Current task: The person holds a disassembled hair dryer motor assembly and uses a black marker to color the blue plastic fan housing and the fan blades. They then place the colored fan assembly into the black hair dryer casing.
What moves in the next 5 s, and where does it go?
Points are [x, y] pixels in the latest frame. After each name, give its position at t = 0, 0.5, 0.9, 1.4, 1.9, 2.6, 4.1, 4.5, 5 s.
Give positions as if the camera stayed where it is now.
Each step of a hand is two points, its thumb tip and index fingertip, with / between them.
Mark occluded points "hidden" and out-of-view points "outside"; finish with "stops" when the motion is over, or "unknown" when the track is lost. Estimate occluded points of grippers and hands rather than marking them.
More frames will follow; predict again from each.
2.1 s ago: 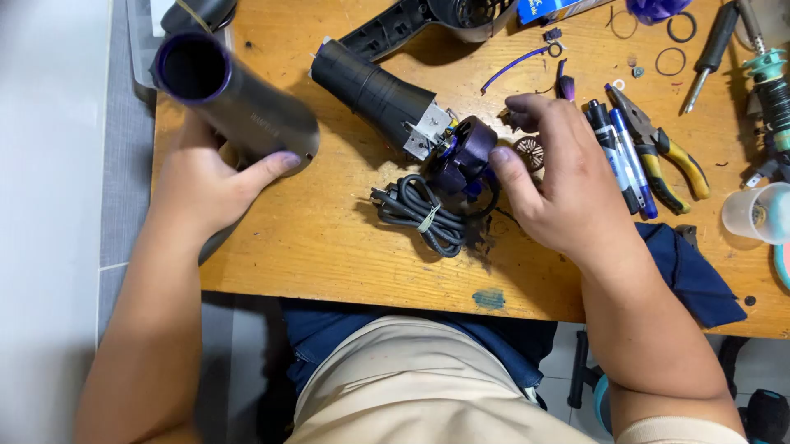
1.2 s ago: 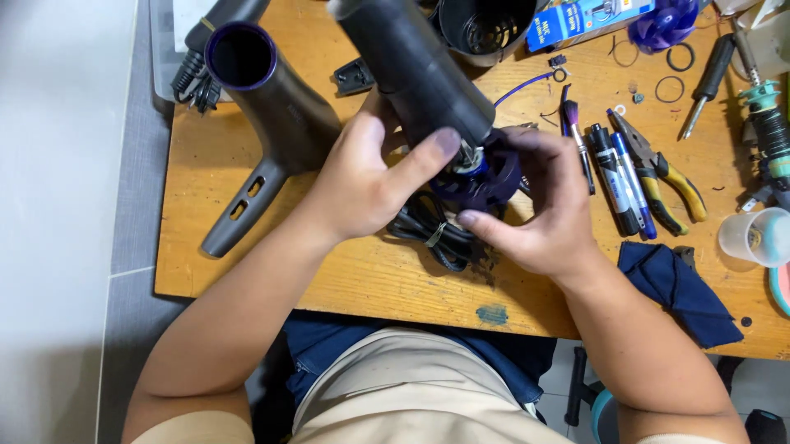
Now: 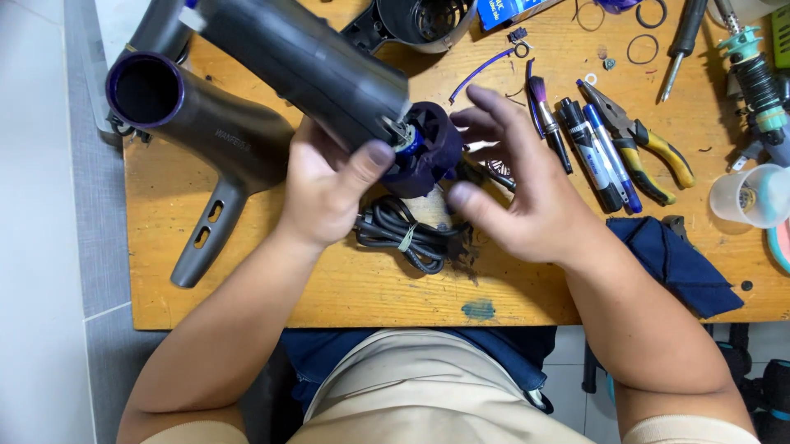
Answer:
hair dryer motor and fan assembly: [346, 101] [343, 116] [349, 121] [370, 128] [449, 70] [445, 56] [333, 95] [282, 107] [355, 110]
black permanent marker: [591, 155] [591, 155] [591, 155] [591, 155] [591, 155] [591, 155] [591, 155] [590, 148] [643, 157]
black marker cap: [570, 112] [570, 112] [570, 112] [570, 112] [570, 112] [570, 112] [570, 112] [572, 115] [569, 160]
left hand: [385, 148]/[379, 106] [388, 172]/[404, 112] [409, 202]/[410, 121] [439, 233]/[420, 153] [438, 207]/[397, 188] [416, 194]/[428, 192] [427, 209]/[423, 152] [400, 231]/[392, 117] [438, 224]/[432, 137]
right hand: [456, 192]/[472, 93] [437, 218]/[461, 110] [451, 218]/[457, 110] [452, 243]/[453, 119] [558, 147]/[517, 95] [479, 180]/[538, 68] [490, 214]/[456, 181] [590, 172]/[601, 142] [643, 150]/[709, 118]

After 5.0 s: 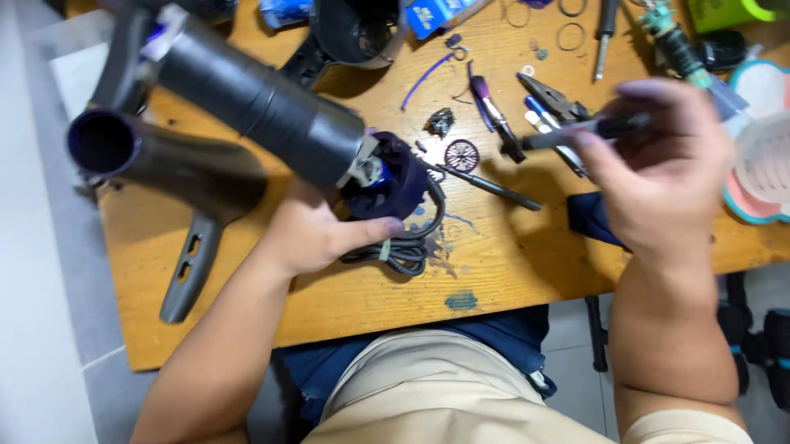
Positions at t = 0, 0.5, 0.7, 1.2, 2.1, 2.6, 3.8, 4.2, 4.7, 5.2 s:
hair dryer motor and fan assembly: [302, 130] [307, 125] [297, 121] [280, 119] [312, 126] [314, 130] [330, 161] [304, 117] [302, 123] [327, 117]
black permanent marker: [580, 133] [495, 115] [451, 162] [448, 190] [539, 194] [496, 220] [562, 155] [496, 222] [520, 178] [547, 185]
black marker cap: [515, 147] [463, 142] [441, 140] [414, 168] [446, 171] [420, 182] [462, 154] [417, 183] [433, 189] [451, 167]
left hand: [398, 223]/[381, 144] [389, 216]/[387, 154] [387, 206]/[387, 162] [379, 193]/[372, 143] [399, 201]/[381, 151] [400, 209]/[389, 169] [405, 233]/[385, 176] [401, 198]/[371, 151] [391, 207]/[378, 154] [392, 207]/[382, 153]
right hand: [574, 127]/[623, 90] [488, 126]/[466, 92] [454, 183]/[445, 126] [442, 199]/[439, 171] [514, 202]/[553, 187] [463, 223]/[481, 212] [527, 169]/[550, 140] [467, 249]/[468, 214] [505, 192]/[512, 166] [516, 201]/[546, 171]

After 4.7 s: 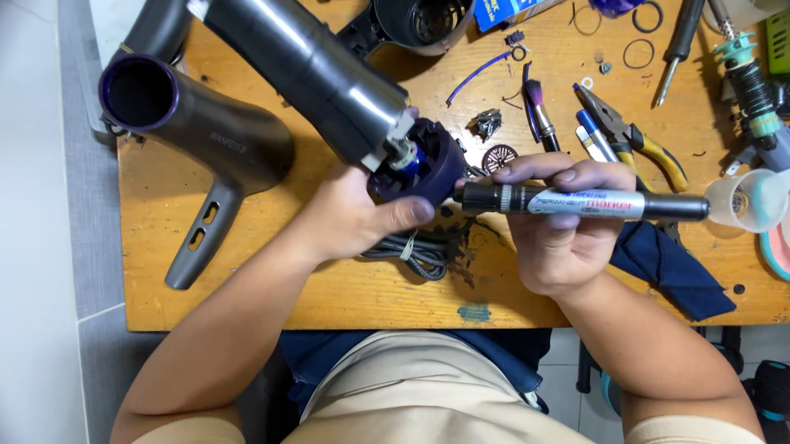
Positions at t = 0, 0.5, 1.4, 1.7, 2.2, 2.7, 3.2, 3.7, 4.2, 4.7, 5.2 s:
hair dryer motor and fan assembly: [346, 101] [375, 100] [376, 78] [378, 80] [376, 85] [371, 116] [376, 113] [432, 96] [467, 100] stops
black permanent marker: [584, 202] [617, 216] [530, 276] [523, 241] [520, 264] [613, 164] [638, 130] [582, 255] [445, 233] [442, 220] [446, 236]
black marker cap: [481, 197] [508, 177] [463, 198] [460, 181] [458, 200] [508, 155] [534, 138] [481, 206] hidden hidden hidden
left hand: [427, 207]/[417, 145] [428, 207]/[426, 147] [432, 185]/[406, 130] [433, 189]/[405, 148] [427, 194]/[405, 131] [414, 219]/[424, 159] [420, 233]/[431, 171] [431, 196]/[381, 121] [425, 189]/[374, 113] [418, 184]/[372, 125] [421, 195]/[375, 122]
right hand: [563, 214]/[572, 186] [574, 226]/[614, 199] [491, 270]/[507, 244] [489, 239]/[505, 214] [477, 271]/[498, 241] [582, 172]/[580, 145] [615, 136]/[602, 118] [547, 251]/[564, 222] [455, 259]/[445, 235] stops

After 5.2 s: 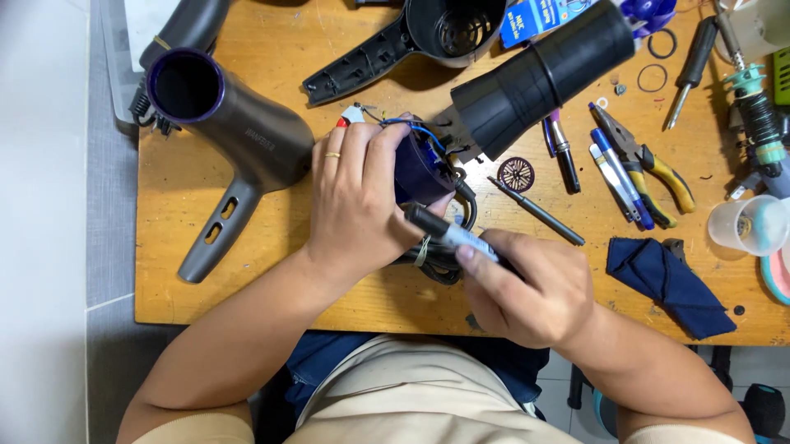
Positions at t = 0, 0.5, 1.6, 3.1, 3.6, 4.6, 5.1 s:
hair dryer motor and fan assembly: [500, 109] [477, 94] [412, 66] [384, 93] [378, 95] [409, 88] [433, 93]
black permanent marker: [467, 242] [490, 221] [621, 121] [669, 166] [649, 260] [588, 240] [582, 243]
black marker cap: hidden [457, 192] [571, 181] hidden [556, 163] stops
left hand: [449, 200]/[404, 128] [435, 196]/[391, 114] [396, 172]/[422, 122] [432, 206]/[437, 140] [439, 197]/[440, 141] [446, 189]/[423, 138] [452, 188]/[430, 134]
right hand: [472, 259]/[461, 241] [491, 235]/[497, 221] [613, 143]/[575, 115] [664, 165]/[641, 149] [583, 248]/[591, 227] [535, 232]/[555, 197] [527, 227]/[542, 197]

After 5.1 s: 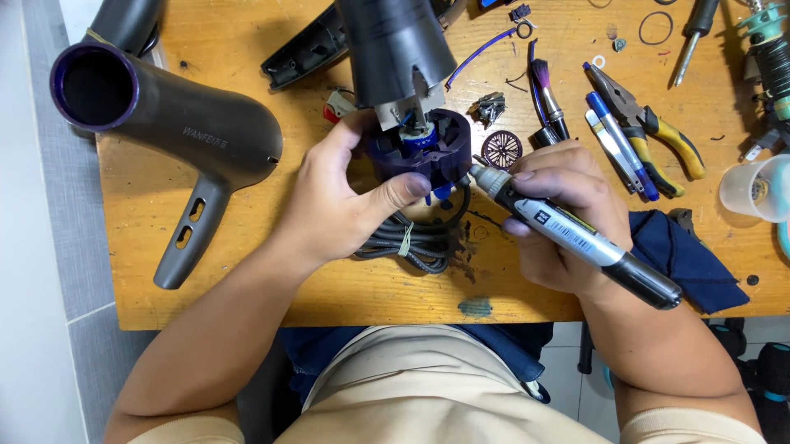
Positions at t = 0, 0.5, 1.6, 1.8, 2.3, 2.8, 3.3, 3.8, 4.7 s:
hair dryer motor and fan assembly: [397, 72] [416, 83] [414, 79] [421, 83] [417, 80] [408, 80] [425, 87] [428, 89] [421, 88]
black permanent marker: [571, 234] [544, 246] [569, 252] [555, 243] [559, 257] [586, 242] [560, 250] [561, 256] [594, 257]
left hand: [425, 179]/[402, 117] [426, 182]/[405, 125] [418, 175]/[398, 119] [421, 179]/[403, 120] [419, 175]/[400, 119] [410, 176]/[411, 129] stops
right hand: [510, 218]/[526, 184] [491, 222]/[496, 194] [506, 232]/[511, 206] [497, 217]/[510, 191] [506, 245]/[501, 209] [522, 222]/[542, 189] [503, 218]/[510, 196] [507, 224]/[513, 202] [525, 235]/[538, 205]

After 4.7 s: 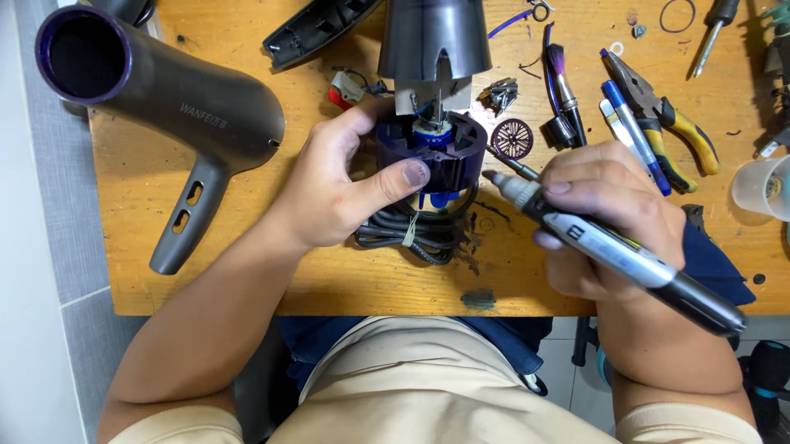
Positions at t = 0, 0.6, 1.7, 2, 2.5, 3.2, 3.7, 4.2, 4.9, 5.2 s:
black permanent marker: [611, 252] [589, 248] [597, 256] [585, 258] [589, 276] [575, 263] [570, 279] [585, 264] [554, 276] [615, 267]
left hand: [421, 167]/[426, 110] [423, 175]/[432, 117] [414, 172]/[436, 128] [414, 174]/[439, 122] [409, 166]/[431, 128] [400, 166]/[442, 125] [400, 164]/[437, 131] [389, 165]/[434, 107] [391, 163]/[437, 125] [381, 159]/[425, 107]
right hand: [538, 227]/[553, 196] [523, 219]/[537, 189] [531, 229]/[543, 197] [526, 237]/[532, 202] [518, 259]/[512, 228] [511, 240]/[522, 208] [509, 258]/[500, 229] [517, 239]/[533, 209] [500, 264]/[486, 234] [529, 260]/[534, 221]

